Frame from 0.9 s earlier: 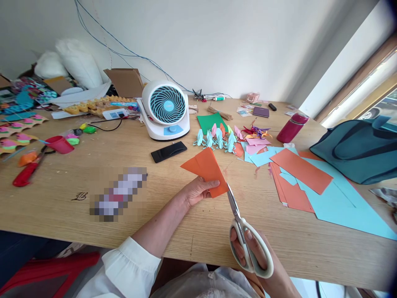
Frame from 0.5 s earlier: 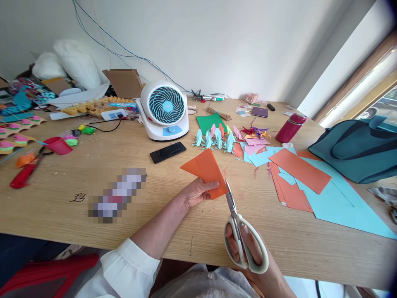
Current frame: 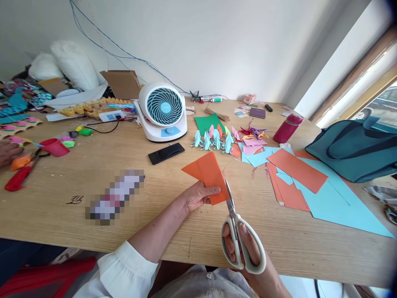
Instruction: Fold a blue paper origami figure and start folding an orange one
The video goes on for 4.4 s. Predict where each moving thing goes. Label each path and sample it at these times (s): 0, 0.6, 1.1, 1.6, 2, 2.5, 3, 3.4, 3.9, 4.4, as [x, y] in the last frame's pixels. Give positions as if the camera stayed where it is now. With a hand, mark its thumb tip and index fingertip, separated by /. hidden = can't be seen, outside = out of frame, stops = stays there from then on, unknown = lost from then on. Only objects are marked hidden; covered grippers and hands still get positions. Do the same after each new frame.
triangular folded orange paper: [194, 170] [196, 171] [202, 169] [206, 171] [205, 171] [206, 171] [208, 173] stops
small orange paper rectangle: [213, 176] [215, 179] [217, 180] [220, 185] [219, 185] [219, 187] [222, 191] [222, 192] [223, 194] [224, 196]
left hand: [222, 190]/[223, 184] [223, 193]/[224, 186] [221, 187]/[223, 184] [218, 183]/[221, 182] [218, 183]/[221, 181] [218, 185]/[221, 182] [220, 187]/[222, 183] [220, 188]/[223, 185] [222, 190]/[225, 188] [225, 193]/[227, 192]
right hand: [239, 224]/[222, 236] [240, 220]/[222, 234] [241, 228]/[224, 239] [243, 228]/[221, 236] [244, 230]/[225, 242] [241, 231]/[222, 241] [245, 227]/[223, 239] [243, 229]/[223, 239] [245, 224]/[225, 235] [246, 220]/[223, 232]

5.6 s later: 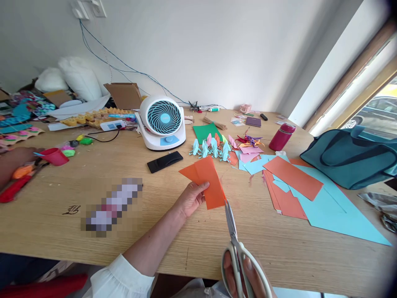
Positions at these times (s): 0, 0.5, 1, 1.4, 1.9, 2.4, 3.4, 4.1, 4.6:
white-handled scissors: [236, 247] [251, 207] [250, 201] [238, 196] [248, 237] [239, 243] [240, 238] [240, 239] [237, 234]
triangular folded orange paper: [192, 173] [212, 210] [223, 200] [216, 196] [208, 192] [208, 192] [213, 193] [212, 192] [212, 195]
small orange paper rectangle: [211, 182] [225, 184] [242, 186] [223, 172] [207, 166] [210, 170] [218, 169] [213, 167] [215, 168]
left hand: [210, 183]/[211, 181] [214, 200]/[215, 196] [211, 183]/[226, 188] [217, 191]/[213, 180] [203, 178]/[208, 176] [203, 179]/[208, 176] [215, 189]/[214, 172] [213, 188]/[210, 166] [215, 191]/[213, 168]
right hand: [246, 259]/[227, 267] [234, 214]/[234, 212] [238, 207]/[244, 205] [232, 203]/[237, 203] [254, 243]/[236, 248] [247, 255]/[226, 259] [246, 246]/[228, 253] [242, 242]/[234, 260] [239, 238]/[230, 253]

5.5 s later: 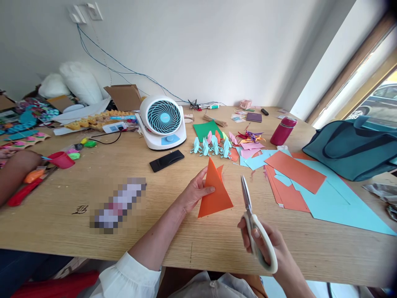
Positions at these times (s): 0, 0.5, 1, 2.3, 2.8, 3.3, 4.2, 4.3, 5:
white-handled scissors: [251, 220] [251, 188] hidden [251, 185] stops
triangular folded orange paper: [215, 193] [215, 193] [220, 197] [208, 183] [206, 182] [208, 180] [206, 179] [210, 189] [221, 207]
small orange paper rectangle: [220, 171] [226, 189] [238, 186] [242, 151] stops
left hand: [217, 190]/[214, 166] [217, 187]/[218, 182] [222, 189]/[224, 188] [208, 178]/[206, 176] [204, 181]/[203, 174] [203, 179]/[203, 173] [203, 177]/[201, 164] [204, 177]/[200, 164] [218, 201]/[221, 203]
right hand: [250, 227]/[240, 230] [252, 192]/[255, 195] [239, 178]/[243, 188] unknown

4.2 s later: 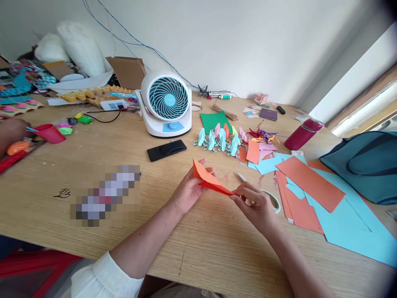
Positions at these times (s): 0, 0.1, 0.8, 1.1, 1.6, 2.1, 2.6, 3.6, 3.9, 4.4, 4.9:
triangular folded orange paper: [209, 180] [213, 192] [222, 214] [222, 217] [221, 218] [219, 215] [223, 219] [222, 222] [222, 224] [223, 224] [224, 214]
left hand: [207, 178]/[206, 162] [207, 178]/[204, 161] [219, 206]/[223, 209] [216, 216]/[221, 220] [215, 229]/[228, 223] [217, 230]/[225, 225] [218, 217]/[215, 229] [225, 211]/[220, 213] [227, 212]/[221, 215] [235, 217]/[229, 219] [233, 213]/[234, 215]
right hand: [232, 196]/[232, 201] [235, 194]/[234, 200] [241, 211]/[233, 210] [245, 222]/[238, 214] [241, 226]/[234, 222] [250, 228]/[242, 226] [245, 222]/[238, 224] [250, 218]/[246, 221] [249, 220]/[247, 223] [251, 220]/[249, 223] [246, 213]/[244, 214]

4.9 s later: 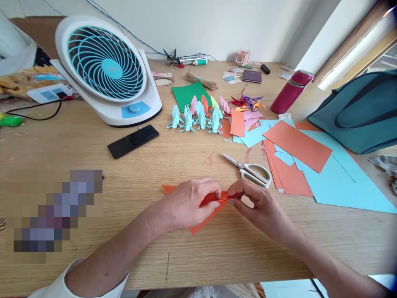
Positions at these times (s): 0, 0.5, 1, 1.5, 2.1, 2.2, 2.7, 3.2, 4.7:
triangular folded orange paper: [207, 205] [209, 214] [209, 208] [209, 208] [207, 207] [207, 207] [207, 207] [207, 208] [212, 204]
left hand: [217, 202]/[218, 204] [220, 198]/[218, 202] [215, 197]/[236, 184] [214, 196]/[234, 187] [214, 195]/[236, 187] [215, 196]/[235, 187] [214, 195]/[232, 190] [217, 195]/[229, 190] [212, 191]/[221, 187]
right hand: [232, 199]/[230, 200] [229, 191]/[228, 184] [232, 187]/[230, 185] [232, 186]/[230, 185] [232, 187]/[229, 186] [232, 187]/[229, 185] stops

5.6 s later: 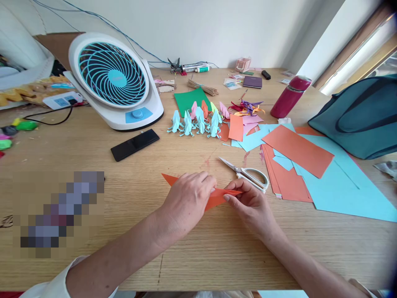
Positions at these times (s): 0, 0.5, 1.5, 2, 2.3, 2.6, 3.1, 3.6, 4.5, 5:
white-handled scissors: [244, 173] [243, 174] [260, 220] [258, 218] [261, 215] [264, 214] [271, 187] [263, 184] stops
triangular folded orange paper: [213, 198] [200, 200] [203, 209] [204, 209] [204, 208] [205, 209] [205, 209] [205, 212] [183, 192] [183, 192]
left hand: [208, 188]/[211, 195] [201, 191]/[203, 197] [206, 195]/[206, 200] [207, 195]/[208, 199] [209, 194]/[209, 199] [209, 194]/[209, 199] [204, 197]/[205, 199] [201, 199]/[203, 203] [205, 215]/[216, 209] [206, 216]/[218, 209]
right hand: [226, 195]/[227, 191] [257, 192]/[253, 186] [272, 229]/[268, 219] [273, 223]/[268, 218] [282, 218]/[272, 217] [291, 216]/[273, 219] [280, 192]/[279, 186] [230, 239]/[214, 217] [225, 234]/[216, 209] [224, 235]/[220, 213]

